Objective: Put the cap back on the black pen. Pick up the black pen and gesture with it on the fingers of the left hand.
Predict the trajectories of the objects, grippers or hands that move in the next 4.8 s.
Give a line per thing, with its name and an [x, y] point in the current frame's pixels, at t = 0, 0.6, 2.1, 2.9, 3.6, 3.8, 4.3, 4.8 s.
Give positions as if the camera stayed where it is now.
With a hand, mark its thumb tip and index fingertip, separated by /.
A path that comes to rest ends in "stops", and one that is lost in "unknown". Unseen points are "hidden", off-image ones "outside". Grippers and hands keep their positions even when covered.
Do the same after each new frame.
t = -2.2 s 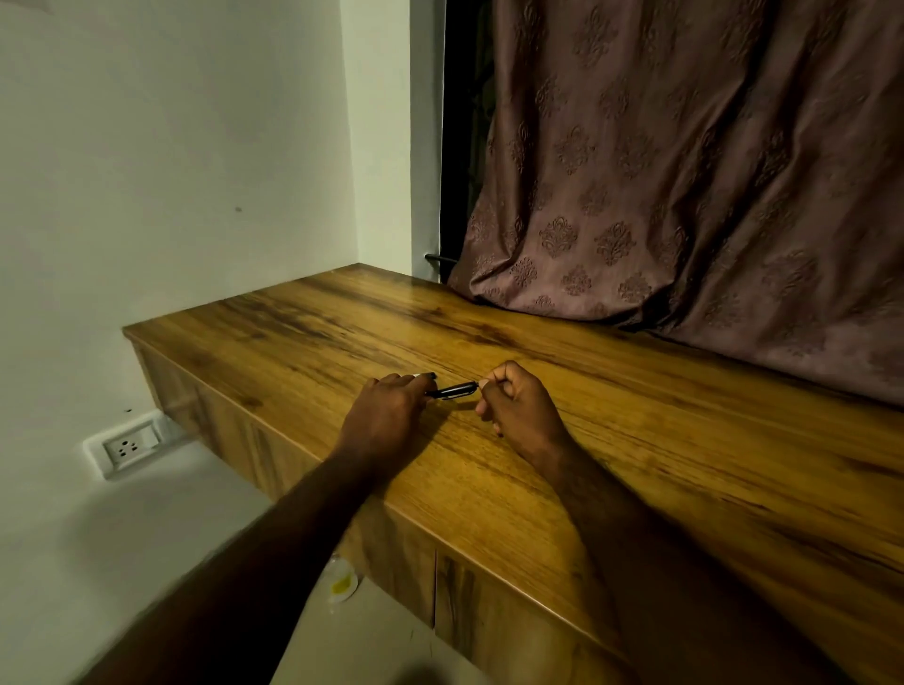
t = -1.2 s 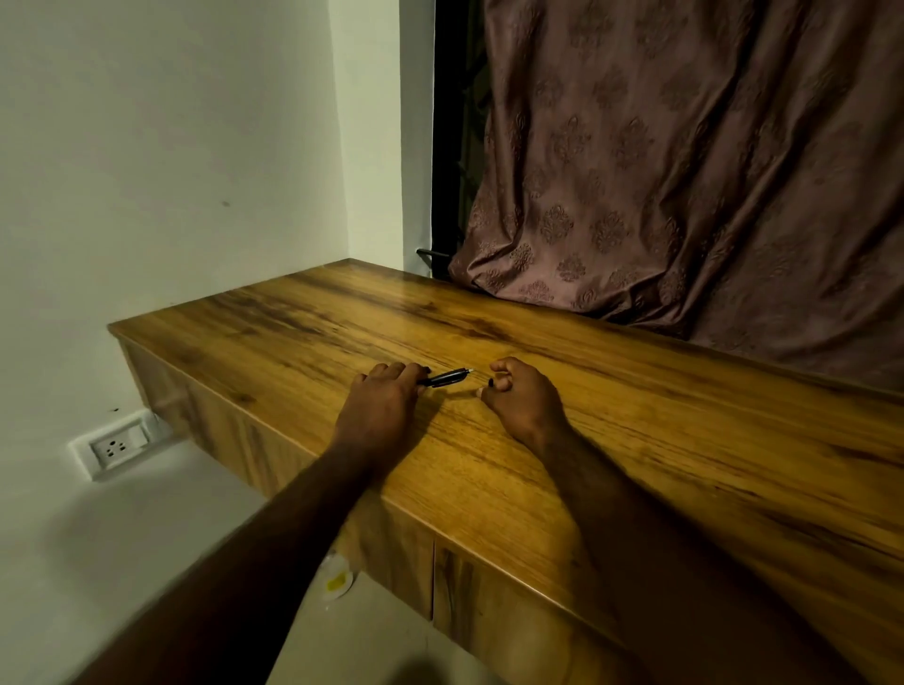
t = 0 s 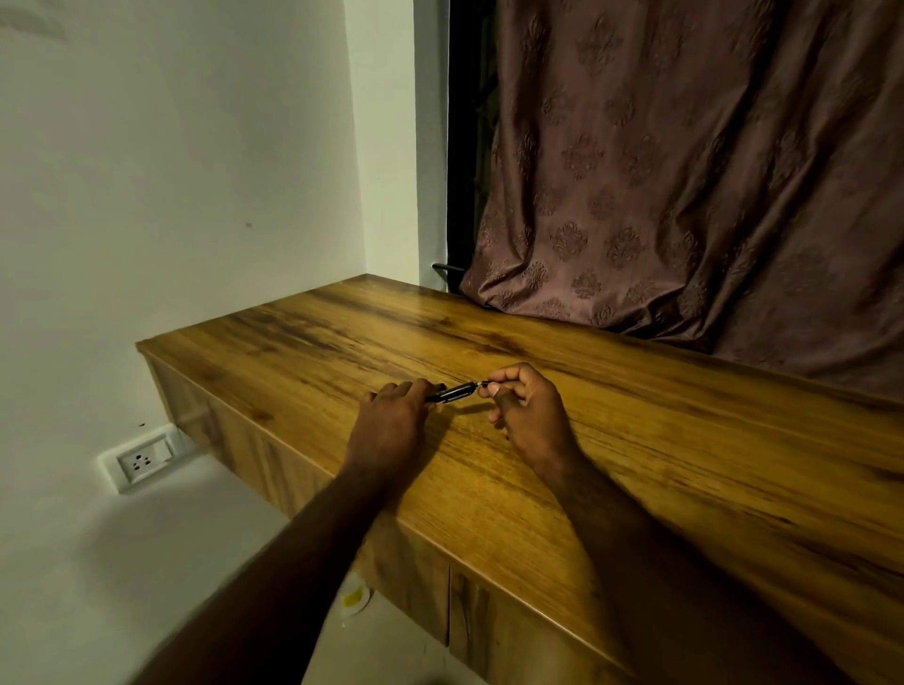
black pen: [448, 395] [451, 397] [477, 387] [489, 382] [507, 379] [523, 372] [517, 370] [526, 371]
left hand: [434, 406]/[435, 393] [446, 408]/[439, 391] [445, 409]/[447, 413] [448, 414]/[445, 419] [463, 420]/[462, 430] [463, 421]/[467, 430] [461, 420]/[467, 427] [423, 372]/[455, 391]
right hand: [496, 387]/[489, 381] [492, 389]/[489, 383] [516, 368]/[509, 371] [505, 364]/[494, 377] [511, 371]/[555, 333] [531, 361]/[571, 329] [520, 359]/[562, 322] [530, 358]/[570, 322]

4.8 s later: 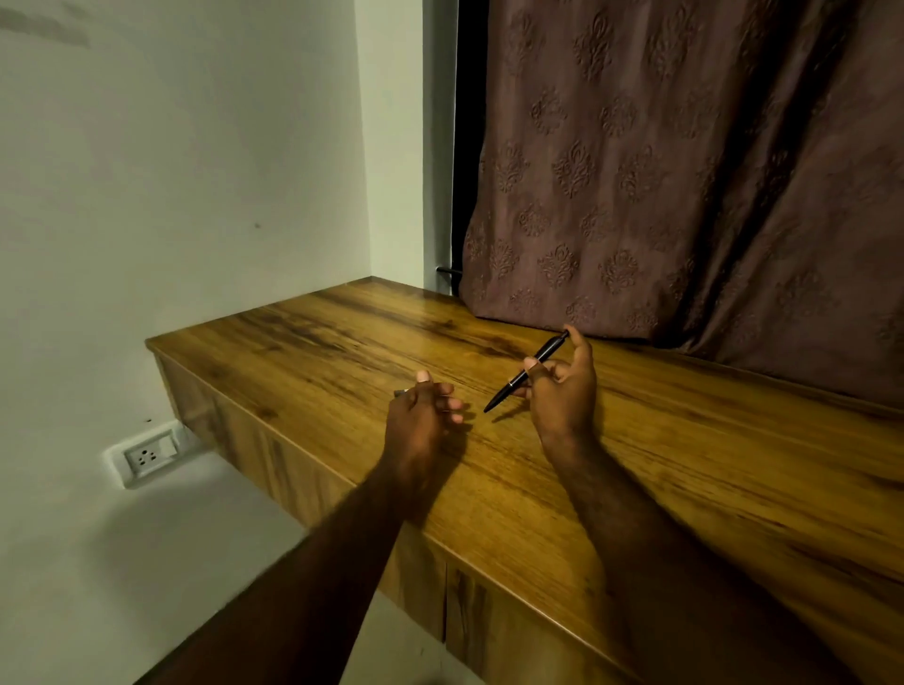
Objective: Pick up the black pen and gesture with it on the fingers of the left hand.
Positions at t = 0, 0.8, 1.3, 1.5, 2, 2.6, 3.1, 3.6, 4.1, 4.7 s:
left hand: [424, 371]/[456, 390] [404, 367]/[455, 392] [414, 369]/[453, 392] [417, 369]/[455, 394] [428, 376]/[447, 377] [454, 418]/[467, 401] stops

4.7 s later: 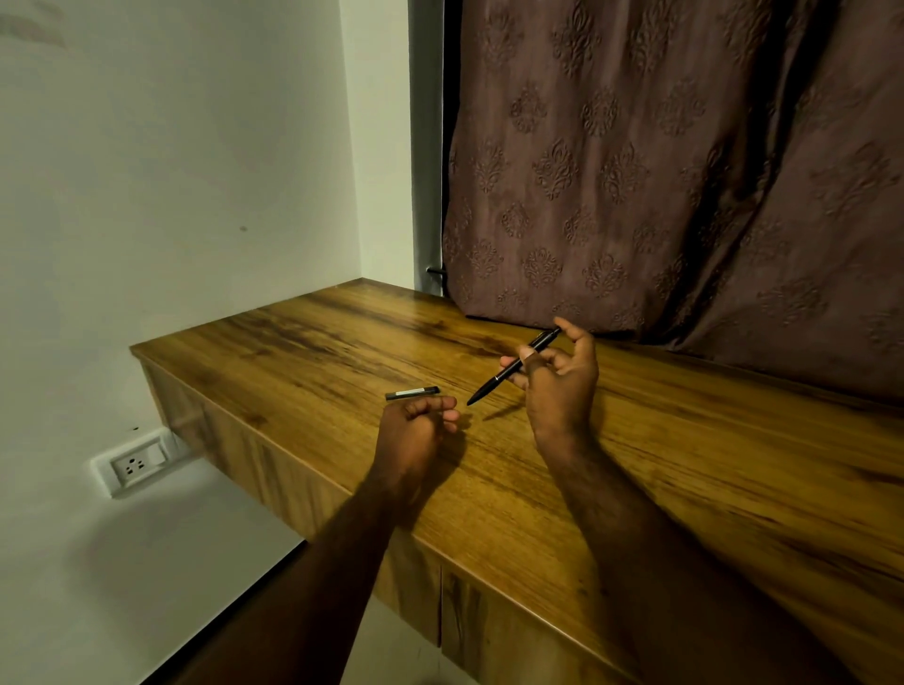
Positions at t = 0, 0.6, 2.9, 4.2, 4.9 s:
black pen: [514, 366] [541, 373] [542, 324] stops
left hand: [449, 418]/[459, 406] [442, 423]/[455, 406] [482, 401]/[476, 367] [477, 403]/[478, 369] [477, 402]/[469, 356]
right hand: [526, 350]/[555, 320] [577, 332]/[546, 329] [607, 271]/[568, 299] [595, 277]/[555, 281] [600, 288]/[565, 287]

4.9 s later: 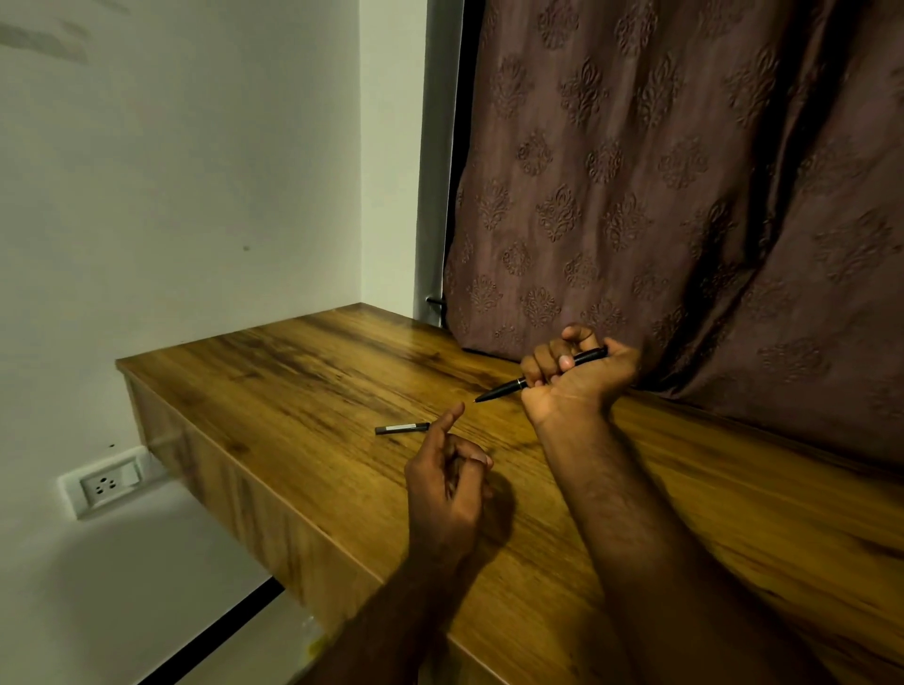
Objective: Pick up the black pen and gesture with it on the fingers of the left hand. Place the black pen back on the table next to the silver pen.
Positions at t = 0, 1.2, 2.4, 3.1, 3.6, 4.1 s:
black pen: [541, 376] [535, 374] [518, 382] [428, 431] [419, 439] [416, 440]
left hand: [470, 449]/[464, 399] [459, 443]/[452, 394] [464, 421]/[442, 392] [375, 437]/[377, 440] [368, 437]/[368, 441] [370, 439]/[364, 442]
right hand: [602, 337]/[567, 335] [596, 338]/[564, 333] [583, 334]/[536, 336] [454, 430]/[454, 426] [443, 441]/[438, 433] [441, 444]/[441, 413]

